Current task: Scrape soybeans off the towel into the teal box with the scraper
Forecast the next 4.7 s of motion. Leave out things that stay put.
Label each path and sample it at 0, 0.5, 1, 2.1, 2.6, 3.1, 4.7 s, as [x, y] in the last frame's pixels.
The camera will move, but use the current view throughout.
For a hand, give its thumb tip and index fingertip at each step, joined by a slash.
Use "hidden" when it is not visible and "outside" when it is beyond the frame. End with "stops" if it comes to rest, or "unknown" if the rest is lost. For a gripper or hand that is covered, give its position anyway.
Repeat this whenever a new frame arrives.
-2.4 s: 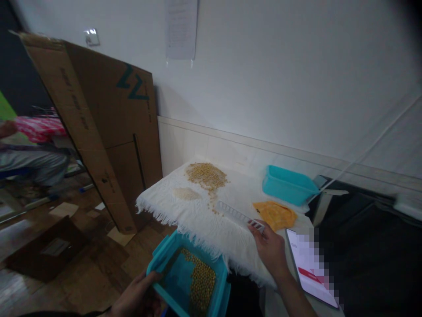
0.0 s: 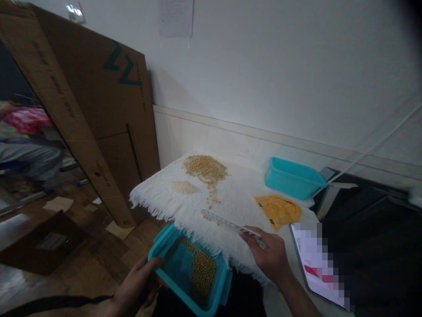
white slotted plastic scraper: [231, 227] [231, 225] [227, 225] [233, 215] [239, 186] [224, 181] [217, 194]
small bunch of soybeans: [212, 207] [213, 206] [212, 206] [210, 192] [210, 192] [211, 193] [212, 202]
right hand: [243, 233]/[236, 232] [245, 230]/[240, 232] [240, 228]/[235, 229] [245, 219]/[243, 219] [248, 186]/[251, 189] [233, 182]/[235, 181] [229, 192]/[229, 194]

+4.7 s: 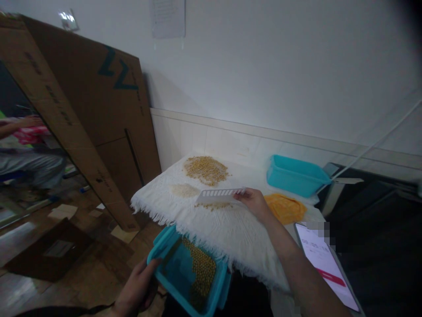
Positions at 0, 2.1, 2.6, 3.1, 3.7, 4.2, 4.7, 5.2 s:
white slotted plastic scraper: [219, 196] hidden [216, 201] [217, 203] [223, 208] [216, 211] [215, 214] [205, 216]
small bunch of soybeans: [214, 206] hidden [212, 214] [210, 215] [204, 215] [198, 215] [198, 215] [211, 214]
left hand: [165, 253]/[163, 269] [166, 254]/[159, 267] [164, 252]/[162, 264] [164, 253]/[161, 266] [162, 253]/[159, 267] [160, 251]/[156, 264] stops

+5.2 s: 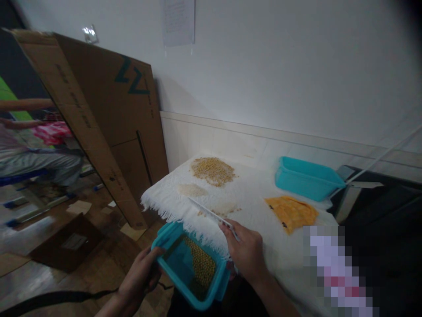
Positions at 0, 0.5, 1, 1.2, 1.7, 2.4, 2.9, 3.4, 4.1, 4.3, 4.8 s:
white slotted plastic scraper: [211, 214] [214, 226] [226, 215] [225, 216] [226, 213] [224, 214] [221, 217] [222, 216] [222, 217] [223, 216] [218, 224]
small bunch of soybeans: [218, 212] [221, 212] [213, 213] [212, 214] [212, 213] [209, 216] [208, 217] [208, 217] [207, 217] [207, 217] [204, 221]
right hand: [225, 223]/[218, 223] [225, 228]/[217, 227] [240, 225]/[237, 224] [238, 224]/[234, 224] [239, 223]/[236, 222] [236, 224]/[233, 225] [235, 224]/[231, 224] [235, 224]/[231, 224] [235, 224]/[231, 224] [236, 223]/[233, 224] [233, 228]/[228, 229]

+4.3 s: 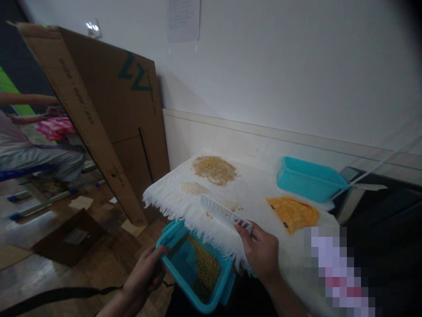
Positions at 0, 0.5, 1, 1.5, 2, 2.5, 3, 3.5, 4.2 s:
white slotted plastic scraper: [225, 215] [220, 222] [216, 219] [238, 212] [264, 216] [262, 219] [250, 227] [254, 236] [254, 246]
small bunch of soybeans: [209, 215] [206, 219] [230, 208] [230, 208] [230, 208] [230, 208] [228, 209] [226, 211] [226, 213]
right hand: [238, 222]/[234, 223] [235, 227]/[230, 228] [228, 226]/[225, 229] [247, 218]/[245, 219] [272, 225]/[271, 234] [269, 233]/[268, 245] [260, 245]/[256, 244] [265, 254]/[260, 253] [265, 268]/[262, 266]

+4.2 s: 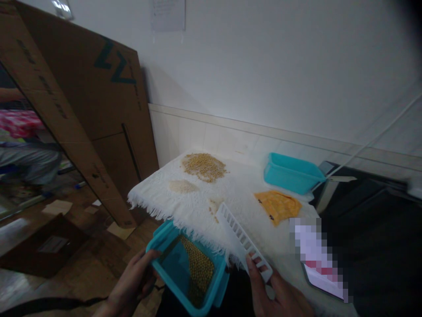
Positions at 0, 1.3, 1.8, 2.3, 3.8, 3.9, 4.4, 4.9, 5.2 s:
white slotted plastic scraper: [242, 241] [229, 221] [225, 221] [221, 229] [245, 240] [245, 239] [232, 247] [233, 209] [232, 206]
small bunch of soybeans: [214, 210] [211, 211] [209, 212] [204, 216] [214, 214] [214, 214] [213, 205] stops
right hand: [252, 261]/[250, 260] [241, 232]/[238, 231] [237, 230]/[233, 229] [236, 239]/[229, 238] [257, 255]/[252, 250] [257, 256]/[253, 250] [250, 259]/[243, 253] [242, 216]/[242, 220] [242, 215]/[242, 221]

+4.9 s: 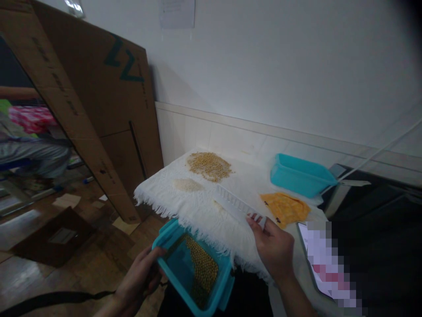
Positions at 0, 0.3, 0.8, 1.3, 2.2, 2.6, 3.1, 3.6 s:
white slotted plastic scraper: [239, 210] [238, 206] [234, 211] [234, 216] [225, 218] [220, 231] [240, 197] [212, 190]
small bunch of soybeans: [218, 206] [216, 205] [211, 208] [209, 210] [204, 213] hidden hidden hidden
right hand: [249, 217]/[248, 222] [249, 216]/[248, 222] [244, 219]/[242, 223] [246, 225]/[243, 225] [238, 226]/[234, 225] [238, 235]/[232, 235] [245, 207]/[243, 207] [217, 202]/[213, 202]

